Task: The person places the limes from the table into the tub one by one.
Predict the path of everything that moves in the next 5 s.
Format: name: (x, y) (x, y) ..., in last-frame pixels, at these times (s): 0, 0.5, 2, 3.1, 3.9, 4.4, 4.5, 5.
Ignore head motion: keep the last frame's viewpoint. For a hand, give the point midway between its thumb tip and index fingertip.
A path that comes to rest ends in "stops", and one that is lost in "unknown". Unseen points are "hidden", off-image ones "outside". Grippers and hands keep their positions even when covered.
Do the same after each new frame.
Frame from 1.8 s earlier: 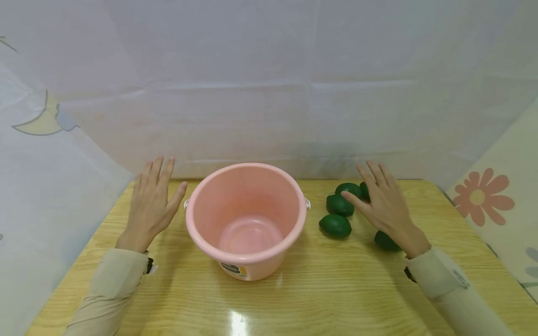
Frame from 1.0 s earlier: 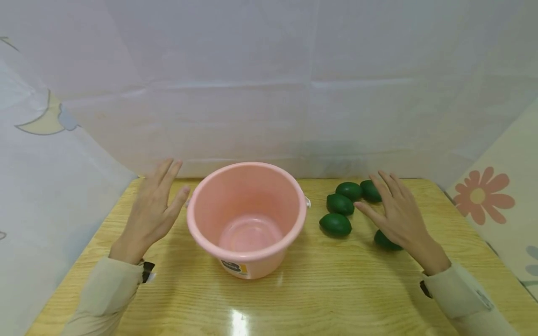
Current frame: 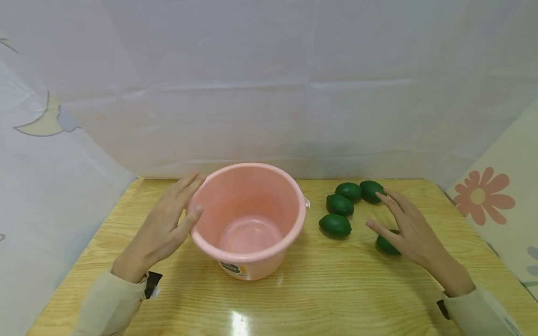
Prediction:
green lime: (389, 243) (389, 243) (389, 243) (390, 243) (383, 238) (374, 237) (372, 237) (362, 238)
left hand: (207, 193) (211, 198) (211, 204) (211, 205) (212, 205) (212, 205) (212, 204) (212, 200)
right hand: (380, 208) (388, 213) (393, 236) (390, 243) (383, 239) (374, 237) (372, 238) (361, 241)

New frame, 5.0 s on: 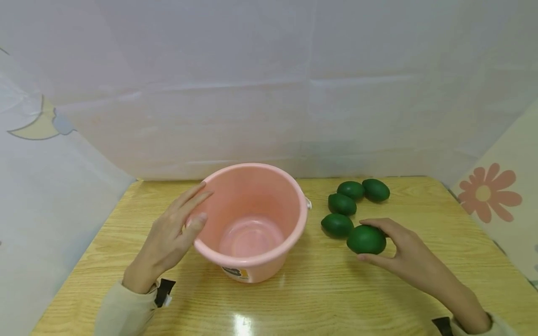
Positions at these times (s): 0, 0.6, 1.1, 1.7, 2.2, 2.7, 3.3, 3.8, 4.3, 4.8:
green lime: (367, 240) (360, 229) (352, 219) (340, 212) (325, 207) (312, 205) (293, 200) (280, 200) (275, 201) (267, 203)
right hand: (365, 242) (359, 231) (353, 221) (341, 215) (327, 212) (313, 209) (293, 205) (280, 207) (274, 208) (265, 208)

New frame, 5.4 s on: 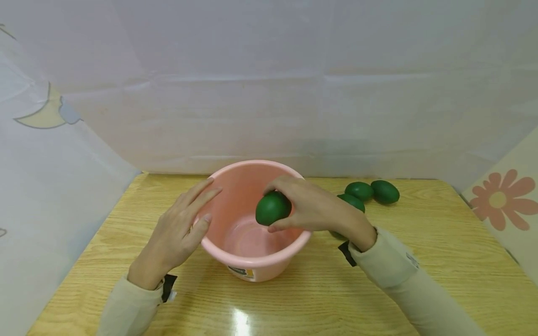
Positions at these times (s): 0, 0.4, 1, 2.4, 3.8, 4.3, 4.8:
green lime: (273, 208) (273, 211) (267, 218) stops
right hand: (271, 215) (271, 217) (270, 215) (301, 195) (334, 201) (341, 211) (342, 219)

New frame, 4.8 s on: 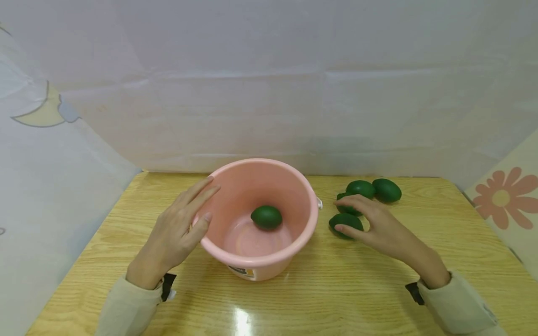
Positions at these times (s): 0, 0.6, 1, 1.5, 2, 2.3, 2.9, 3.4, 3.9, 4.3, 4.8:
green lime: (346, 226) (346, 226) (346, 226) (346, 224) (346, 227) (346, 230) (349, 228) (351, 227) (352, 219) (353, 218) (353, 215)
right hand: (343, 217) (345, 224) (345, 226) (349, 224) (346, 229) (346, 232) (347, 230) (349, 229) (350, 220) (350, 217) (350, 214)

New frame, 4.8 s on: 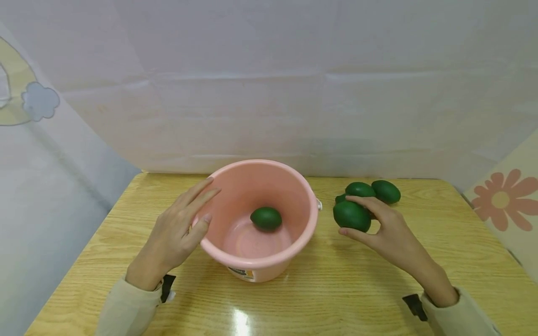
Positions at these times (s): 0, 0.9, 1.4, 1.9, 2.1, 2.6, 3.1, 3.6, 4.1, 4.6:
green lime: (352, 216) (351, 205) (343, 201) (331, 199) (324, 198) (308, 198) (291, 198) (282, 201) (276, 204) (273, 210)
right hand: (349, 215) (351, 208) (342, 204) (330, 202) (323, 202) (307, 201) (288, 203) (277, 208) (272, 209) (271, 217)

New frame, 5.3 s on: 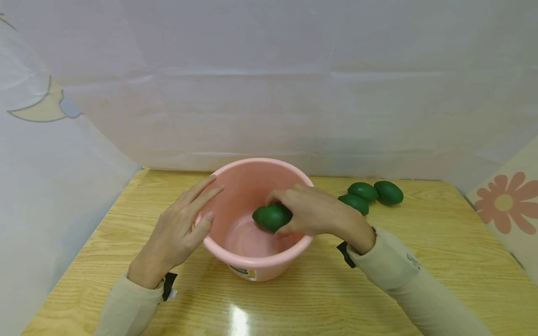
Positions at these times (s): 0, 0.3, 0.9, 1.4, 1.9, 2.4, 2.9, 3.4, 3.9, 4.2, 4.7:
green lime: (277, 217) (277, 217) (263, 253) stops
right hand: (278, 223) (277, 223) (271, 216) (281, 202) (301, 193) (315, 189) (330, 187) (336, 188) (342, 192) (340, 198) (339, 204)

